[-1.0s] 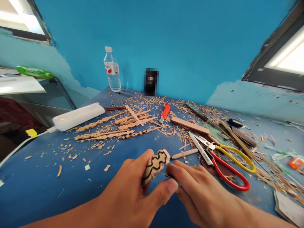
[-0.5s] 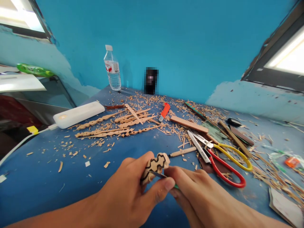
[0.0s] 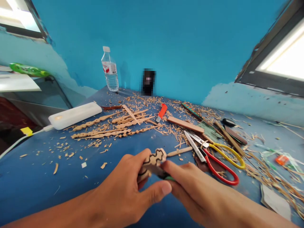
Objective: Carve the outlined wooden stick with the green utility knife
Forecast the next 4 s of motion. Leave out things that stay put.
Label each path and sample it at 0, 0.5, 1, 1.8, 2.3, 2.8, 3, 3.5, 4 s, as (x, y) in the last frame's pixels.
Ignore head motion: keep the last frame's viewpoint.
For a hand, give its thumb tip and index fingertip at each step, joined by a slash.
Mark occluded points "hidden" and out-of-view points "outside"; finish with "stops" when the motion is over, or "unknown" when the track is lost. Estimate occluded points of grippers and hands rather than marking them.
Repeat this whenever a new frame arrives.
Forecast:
wooden stick with black outline: (151, 164) (145, 163) (146, 162) (142, 166) (173, 182) (173, 193) (157, 177) (152, 178) (149, 178)
green utility knife: (170, 178) (165, 181) (173, 173) (169, 166) (192, 171) (208, 197) (202, 189) (189, 194) (161, 212)
left hand: (169, 184)/(153, 182) (169, 189)/(154, 164) (177, 176)/(154, 178) (165, 163)/(151, 168) (171, 181)/(171, 194) (159, 187)/(162, 189) (153, 170)/(161, 176) (149, 169)/(157, 177) (146, 173)/(153, 177)
right hand: (167, 181)/(157, 181) (166, 186)/(158, 173) (166, 187)/(155, 165) (168, 167)/(163, 155) (183, 178)/(183, 178) (200, 194)/(195, 184) (195, 189)/(187, 179) (173, 192)/(172, 184) (162, 184)/(174, 192)

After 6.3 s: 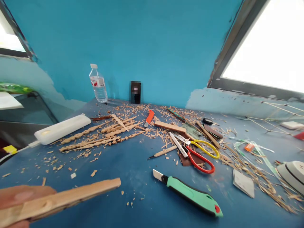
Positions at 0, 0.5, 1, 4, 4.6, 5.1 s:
wooden stick with black outline: hidden hidden hidden (122, 158) (137, 169) (140, 167)
green utility knife: (189, 193) (189, 193) (178, 179) (153, 155) (156, 171) (158, 182)

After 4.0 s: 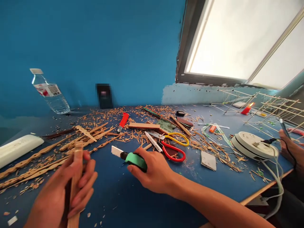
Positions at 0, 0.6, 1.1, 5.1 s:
wooden stick with black outline: (76, 181) (96, 188) (100, 184) hidden
green utility knife: (134, 160) (139, 176) (142, 186) (140, 186)
left hand: (88, 155)/(92, 160) (112, 183)/(109, 173) (113, 197)/(112, 167) unknown
right hand: (129, 167)/(133, 161) (128, 184)/(120, 164) (123, 199)/(117, 178) (133, 198)/(133, 187)

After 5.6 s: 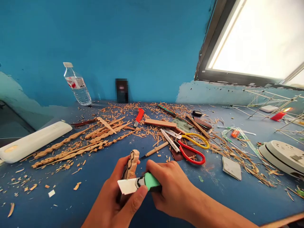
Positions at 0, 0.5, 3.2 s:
wooden stick with black outline: hidden (127, 173) (131, 178)
green utility knife: (151, 182) (146, 169) (154, 183)
right hand: (153, 193)/(153, 182) (153, 178)/(147, 166) (161, 173)/(156, 174)

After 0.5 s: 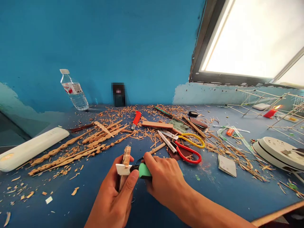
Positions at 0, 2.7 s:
wooden stick with black outline: (124, 175) (128, 180)
green utility knife: (144, 170) (152, 183)
left hand: (142, 165)/(133, 160) (143, 178)/(131, 168)
right hand: (151, 179)/(145, 167) (158, 174)/(153, 175)

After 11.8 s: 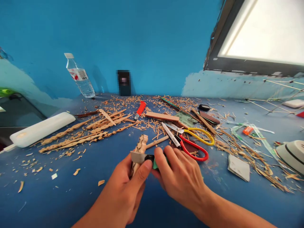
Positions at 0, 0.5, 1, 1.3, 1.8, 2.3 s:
wooden stick with black outline: (138, 161) (136, 159) (138, 164) (139, 164) (135, 162) (131, 167)
green utility knife: (156, 163) (158, 170) (159, 176) (160, 179) (154, 173) (159, 152)
left hand: (154, 152)/(147, 168) (157, 166)/(149, 168) (172, 189)/(154, 178) (173, 195)/(152, 182) (158, 171)/(144, 180) (152, 153)/(140, 166)
right hand: (151, 164)/(154, 151) (152, 178)/(152, 167) (154, 184)/(152, 175) (154, 187)/(152, 174) (147, 177)/(150, 165) (150, 153)/(154, 142)

